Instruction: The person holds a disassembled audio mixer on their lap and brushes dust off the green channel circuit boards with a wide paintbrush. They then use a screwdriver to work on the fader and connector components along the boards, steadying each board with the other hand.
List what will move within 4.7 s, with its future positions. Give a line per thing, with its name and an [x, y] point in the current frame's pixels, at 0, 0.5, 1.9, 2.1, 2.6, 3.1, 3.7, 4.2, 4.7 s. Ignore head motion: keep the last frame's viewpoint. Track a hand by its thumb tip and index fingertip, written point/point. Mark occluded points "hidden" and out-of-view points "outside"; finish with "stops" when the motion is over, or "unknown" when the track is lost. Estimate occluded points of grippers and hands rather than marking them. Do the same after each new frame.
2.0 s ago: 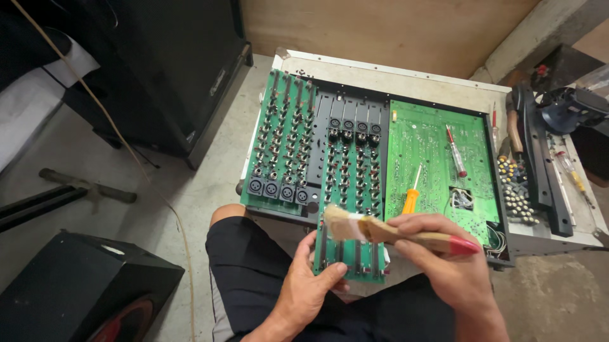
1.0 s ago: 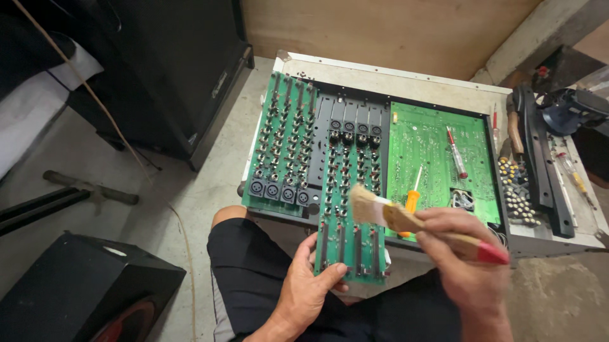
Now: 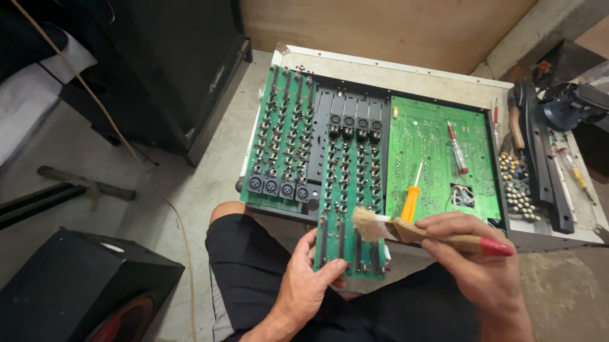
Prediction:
wooden paintbrush with red tip: [430, 237] [463, 227] [433, 239] [472, 236] [445, 230] [406, 226] [410, 219] [429, 216] [373, 226]
right hand: [425, 245]/[429, 233] [461, 229]/[468, 215] [438, 246]/[437, 232] [473, 239]/[472, 225] [450, 226]/[443, 220] [404, 214]/[406, 214] [410, 213]/[412, 211] [429, 219]/[432, 206] [378, 233]/[379, 216]

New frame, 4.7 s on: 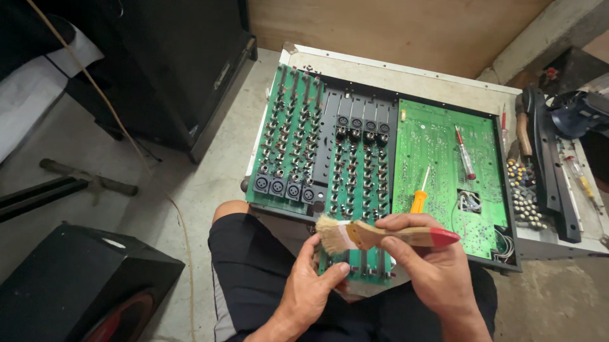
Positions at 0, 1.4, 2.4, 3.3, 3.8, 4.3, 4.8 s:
wooden paintbrush with red tip: [385, 236] [465, 246] [396, 226] [420, 230] [378, 222] [328, 233] [363, 224]
left hand: [344, 265]/[328, 233] [347, 265]/[336, 235] [339, 258]/[344, 254] [339, 254]/[344, 253] [342, 254]/[344, 252] [335, 253]/[338, 241] [342, 255]/[342, 246]
right hand: [391, 243]/[392, 225] [467, 241]/[471, 230] [379, 238]/[378, 225] [401, 241]/[401, 230] [352, 230]/[355, 210] [307, 244]/[306, 223] [345, 232]/[349, 219]

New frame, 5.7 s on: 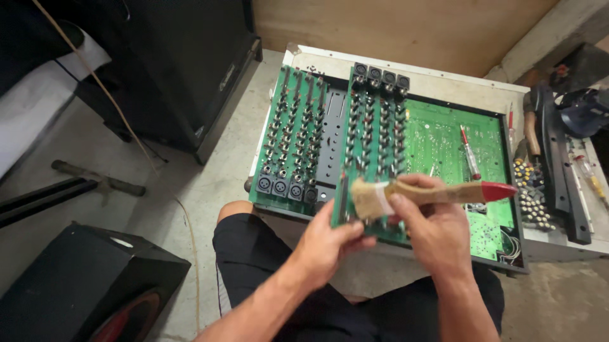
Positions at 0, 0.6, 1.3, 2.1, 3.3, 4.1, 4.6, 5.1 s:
wooden paintbrush with red tip: [430, 196] [420, 157] [415, 147] [400, 172] [419, 169] [394, 184] [399, 188] [416, 191]
green channel circuit board: [376, 150] [373, 118] [367, 115] [358, 134] [348, 138] [354, 141] [352, 143] [358, 141]
left hand: [358, 225]/[361, 195] [372, 161]/[375, 150] [360, 177]/[339, 148] [351, 181]/[339, 158] [342, 181]/[335, 164] [347, 183]/[340, 168] [337, 174]/[336, 155] [360, 155]/[343, 148]
right hand: [396, 199]/[401, 182] [391, 152]/[400, 140] [389, 142]/[394, 134] [381, 163]/[389, 150] [402, 158]/[412, 150] [374, 175]/[382, 165] [379, 180]/[387, 170] [396, 183]/[403, 174]

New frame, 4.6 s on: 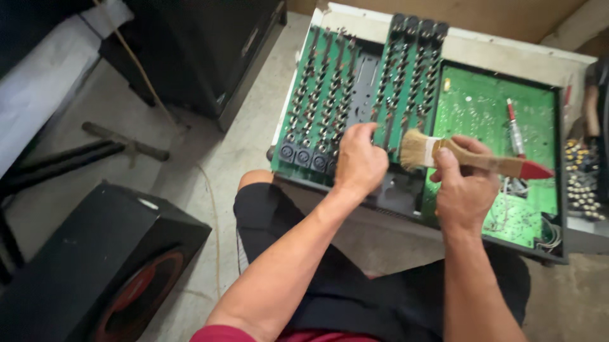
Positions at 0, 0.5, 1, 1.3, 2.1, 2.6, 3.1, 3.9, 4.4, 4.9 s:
wooden paintbrush with red tip: [474, 161] [499, 167] [539, 179] [512, 213] [470, 219] [465, 224] [486, 230] [428, 200] [446, 187] [406, 173]
green channel circuit board: [407, 87] [419, 83] [419, 100] [402, 159] [398, 164] [396, 167] [396, 167] [393, 165] stops
left hand: [378, 134]/[379, 107] [420, 104]/[391, 95] [400, 132]/[387, 114] [372, 205]/[364, 183] [371, 215]/[360, 197] [371, 216]/[359, 199] [375, 221]/[363, 199] [379, 232]/[364, 199] [375, 225]/[366, 199] [363, 209]/[362, 200]
right hand: [443, 146]/[456, 133] [471, 153]/[482, 139] [516, 159]/[530, 146] [486, 198]/[498, 183] [443, 211]/[451, 195] [439, 215]/[449, 198] [456, 214]/[474, 201] [405, 195]/[414, 179] [422, 182]/[429, 167] [393, 178]/[391, 163]

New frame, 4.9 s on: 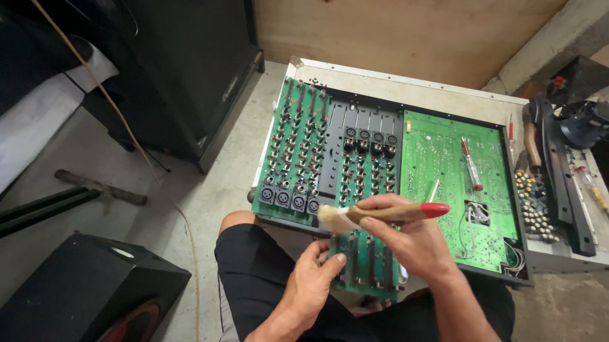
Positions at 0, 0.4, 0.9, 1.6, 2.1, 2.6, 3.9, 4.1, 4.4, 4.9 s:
wooden paintbrush with red tip: [383, 215] [461, 220] [467, 227] [403, 181] stops
green channel circuit board: [367, 209] [363, 204] [367, 189] [367, 193] [359, 197] stops
yellow-handled screwdriver: [433, 196] [433, 196] [433, 196] [433, 196] [435, 206] [381, 227] [378, 204] [375, 204] stops
left hand: [342, 256]/[341, 245] [328, 241]/[320, 230] [331, 200]/[332, 196] [337, 217]/[334, 208] [326, 226]/[322, 220] [322, 219]/[320, 197] [327, 228]/[319, 210] stops
right hand: [368, 223]/[366, 208] [431, 213]/[436, 201] [441, 214]/[452, 202] [430, 183]/[430, 169] [442, 219]/[460, 211] [419, 233]/[412, 223] [374, 206]/[411, 179] [371, 206]/[407, 180] [370, 206]/[406, 181] [367, 204]/[400, 175]

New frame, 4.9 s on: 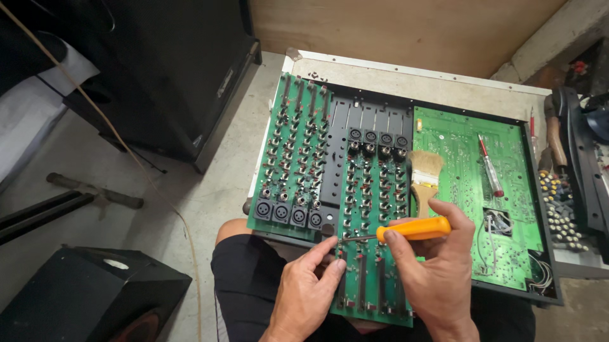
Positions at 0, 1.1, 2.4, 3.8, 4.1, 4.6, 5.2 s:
yellow-handled screwdriver: [397, 232] [388, 234] [390, 232] [412, 248] [410, 244] [403, 248] [401, 251]
right hand: [390, 238]/[431, 204] [378, 240]/[416, 211] [383, 236]/[421, 209] [412, 251]/[457, 238] [409, 248]/[452, 235] [399, 251]/[446, 243] [398, 251]/[446, 247]

